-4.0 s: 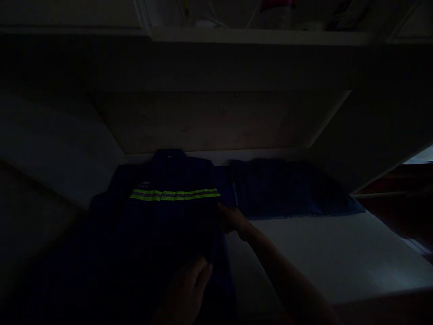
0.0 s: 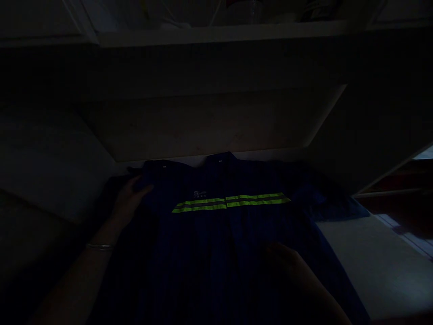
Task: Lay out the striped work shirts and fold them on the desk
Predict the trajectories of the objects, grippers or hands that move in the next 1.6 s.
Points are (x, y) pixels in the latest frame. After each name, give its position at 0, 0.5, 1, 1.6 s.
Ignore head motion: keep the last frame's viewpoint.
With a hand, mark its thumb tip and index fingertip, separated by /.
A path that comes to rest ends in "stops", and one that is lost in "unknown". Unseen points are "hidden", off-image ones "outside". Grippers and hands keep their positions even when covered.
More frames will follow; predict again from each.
navy shirt with wide reflective stripe: (227, 244) (245, 245) (245, 240) (234, 237)
left hand: (155, 186)/(147, 176) (199, 206)/(196, 196) stops
right hand: (267, 252)/(265, 257) (313, 208)/(312, 209) (321, 184)/(315, 184) (262, 194)/(258, 185)

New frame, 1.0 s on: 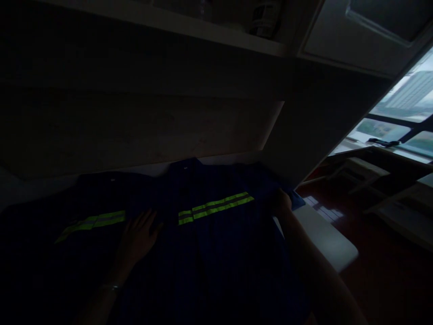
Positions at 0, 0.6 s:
navy shirt with wide reflective stripe: (213, 253) (202, 253)
right hand: (273, 184)/(269, 184) (227, 200)/(224, 191)

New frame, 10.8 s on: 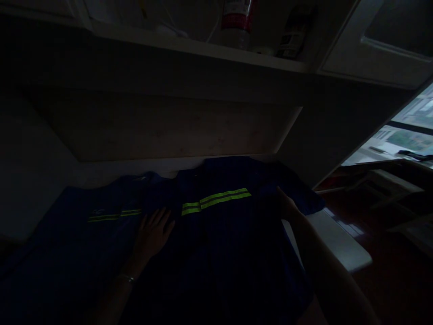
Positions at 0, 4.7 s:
navy shirt with wide reflective stripe: (220, 246) (267, 184)
left hand: (172, 223)/(171, 212) (227, 186)/(225, 188)

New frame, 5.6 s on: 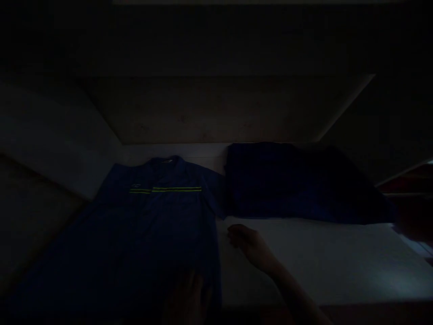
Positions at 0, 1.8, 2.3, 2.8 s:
lighter blue shirt with thin stripes: (145, 242) (222, 242) (225, 249) (220, 246)
left hand: (199, 292)/(203, 285) (206, 244)/(206, 249) (173, 203)/(173, 200) (127, 218)/(123, 215)

